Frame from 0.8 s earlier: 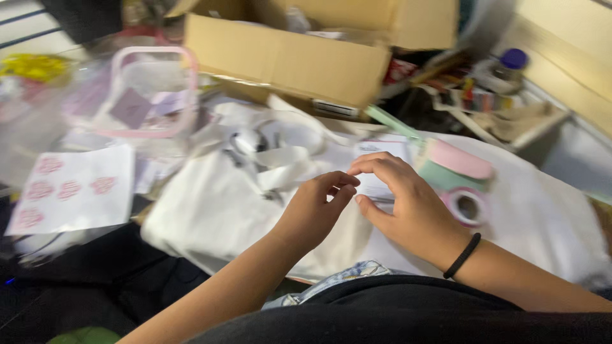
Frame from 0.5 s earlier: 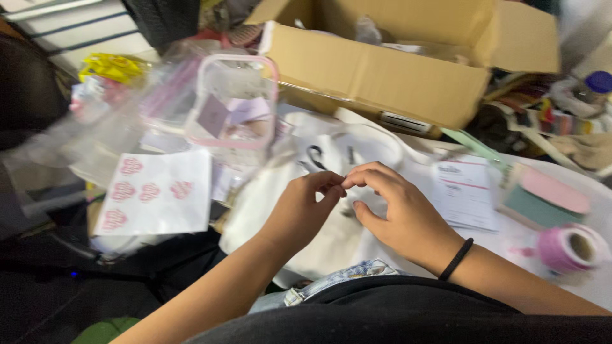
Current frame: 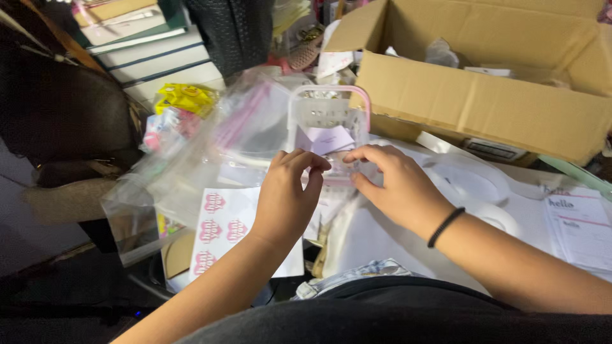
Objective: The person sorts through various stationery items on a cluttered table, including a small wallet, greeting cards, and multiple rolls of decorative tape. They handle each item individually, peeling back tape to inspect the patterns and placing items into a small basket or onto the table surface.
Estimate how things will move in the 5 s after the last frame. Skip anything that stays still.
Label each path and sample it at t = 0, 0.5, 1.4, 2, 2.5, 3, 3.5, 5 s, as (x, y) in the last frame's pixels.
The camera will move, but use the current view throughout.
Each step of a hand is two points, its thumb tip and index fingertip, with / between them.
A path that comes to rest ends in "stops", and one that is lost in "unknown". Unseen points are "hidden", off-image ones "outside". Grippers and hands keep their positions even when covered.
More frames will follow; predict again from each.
white tape roll in clear wrapper: (340, 166) (318, 165) (451, 204) (478, 273) (543, 256) (550, 266) (526, 263) outside
small white tag with pink print: hidden hidden hidden hidden hidden (446, 192) (480, 202) hidden
left hand: (318, 174)/(323, 170) (289, 177)/(294, 170) (456, 192)/(451, 176) (474, 262)/(460, 241) (425, 226)/(427, 212) (455, 201)/(454, 201) (484, 200)/(489, 195) outside
right hand: (356, 179)/(351, 163) (325, 175)/(311, 153) (497, 185)/(472, 180) (490, 260)/(477, 242) (569, 235)/(556, 230) (575, 248)/(562, 243) (545, 246)/(535, 237) outside

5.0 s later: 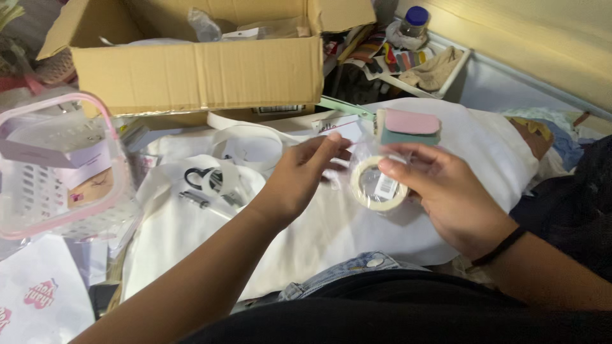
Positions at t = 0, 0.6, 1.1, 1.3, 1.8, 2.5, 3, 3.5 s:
white tape roll in clear wrapper: (379, 183) (430, 145) (497, 124) (485, 141) (462, 148) (468, 142) (468, 142) hidden
left hand: (337, 142)/(345, 151) (441, 129)/(429, 138) (456, 123)/(447, 115) (436, 127)/(428, 120) (393, 153)/(388, 148) (353, 170)/(350, 162) (161, 187)/(160, 172) (78, 159)/(51, 155)
right hand: (392, 165)/(385, 155) (478, 134)/(446, 142) (542, 121)/(525, 125) (517, 141)/(508, 144) (478, 153)/(492, 153) (406, 151)/(406, 142) (256, 189)/(254, 183) (148, 205)/(141, 197)

